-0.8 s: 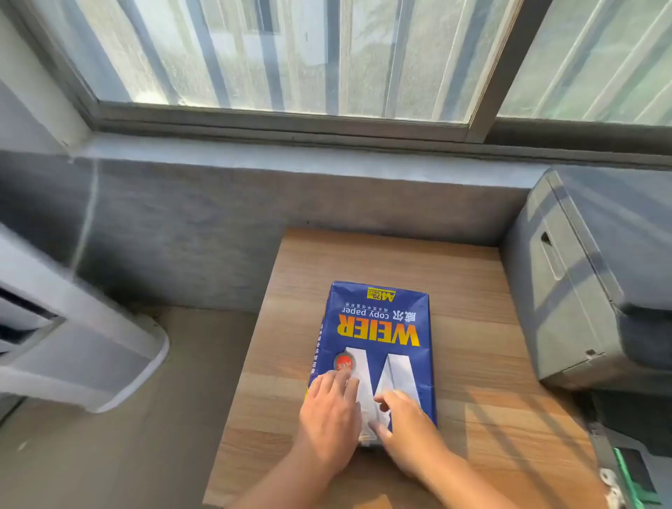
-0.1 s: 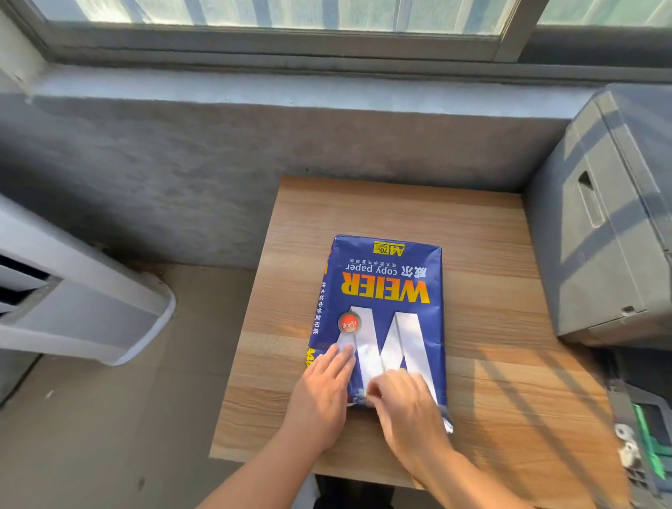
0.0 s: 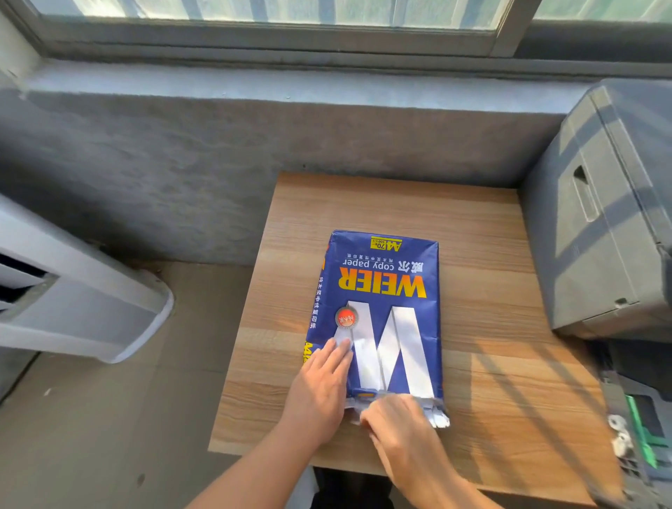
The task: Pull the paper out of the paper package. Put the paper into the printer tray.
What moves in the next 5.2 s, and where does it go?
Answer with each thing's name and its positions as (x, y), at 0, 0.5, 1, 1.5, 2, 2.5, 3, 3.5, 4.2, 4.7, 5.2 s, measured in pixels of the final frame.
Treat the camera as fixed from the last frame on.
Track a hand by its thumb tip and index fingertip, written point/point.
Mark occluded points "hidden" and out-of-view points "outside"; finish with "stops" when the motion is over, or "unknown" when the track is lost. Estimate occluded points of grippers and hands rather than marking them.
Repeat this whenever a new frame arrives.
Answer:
stack of white paper sheets: hidden hidden hidden (393, 418) (389, 425) (386, 450) outside outside outside outside outside
left hand: (342, 378)/(347, 353) (357, 397)/(345, 357) (356, 409)/(337, 361) (359, 411)/(339, 358) (358, 412)/(339, 358) (325, 428)/(309, 397) (319, 501)/(310, 466) outside outside outside outside
right hand: (370, 414)/(369, 424) (377, 452)/(376, 453) (429, 415)/(429, 403) (414, 408)/(422, 406) (435, 454)/(428, 427) (431, 435)/(437, 407) outside/(451, 476) outside outside outside outside

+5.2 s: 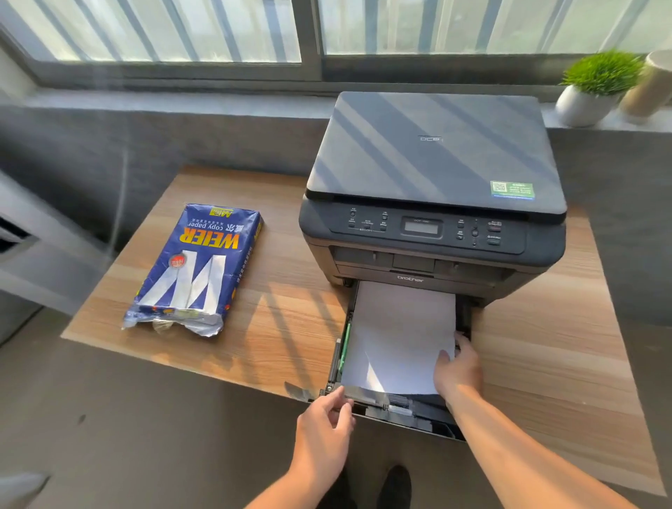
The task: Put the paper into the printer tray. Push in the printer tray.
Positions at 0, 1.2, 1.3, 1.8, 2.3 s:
black printer paper tray: (399, 359) (399, 359) (399, 359) (404, 357) (407, 301)
left hand: (347, 406)/(343, 387) (365, 350)/(356, 329) (377, 396)/(381, 382) (377, 444)/(383, 423) (391, 318)/(384, 285)
right hand: (444, 354)/(454, 337) (465, 369)/(466, 363) (446, 403)/(446, 415) (424, 443)/(414, 434) (421, 320)/(422, 291)

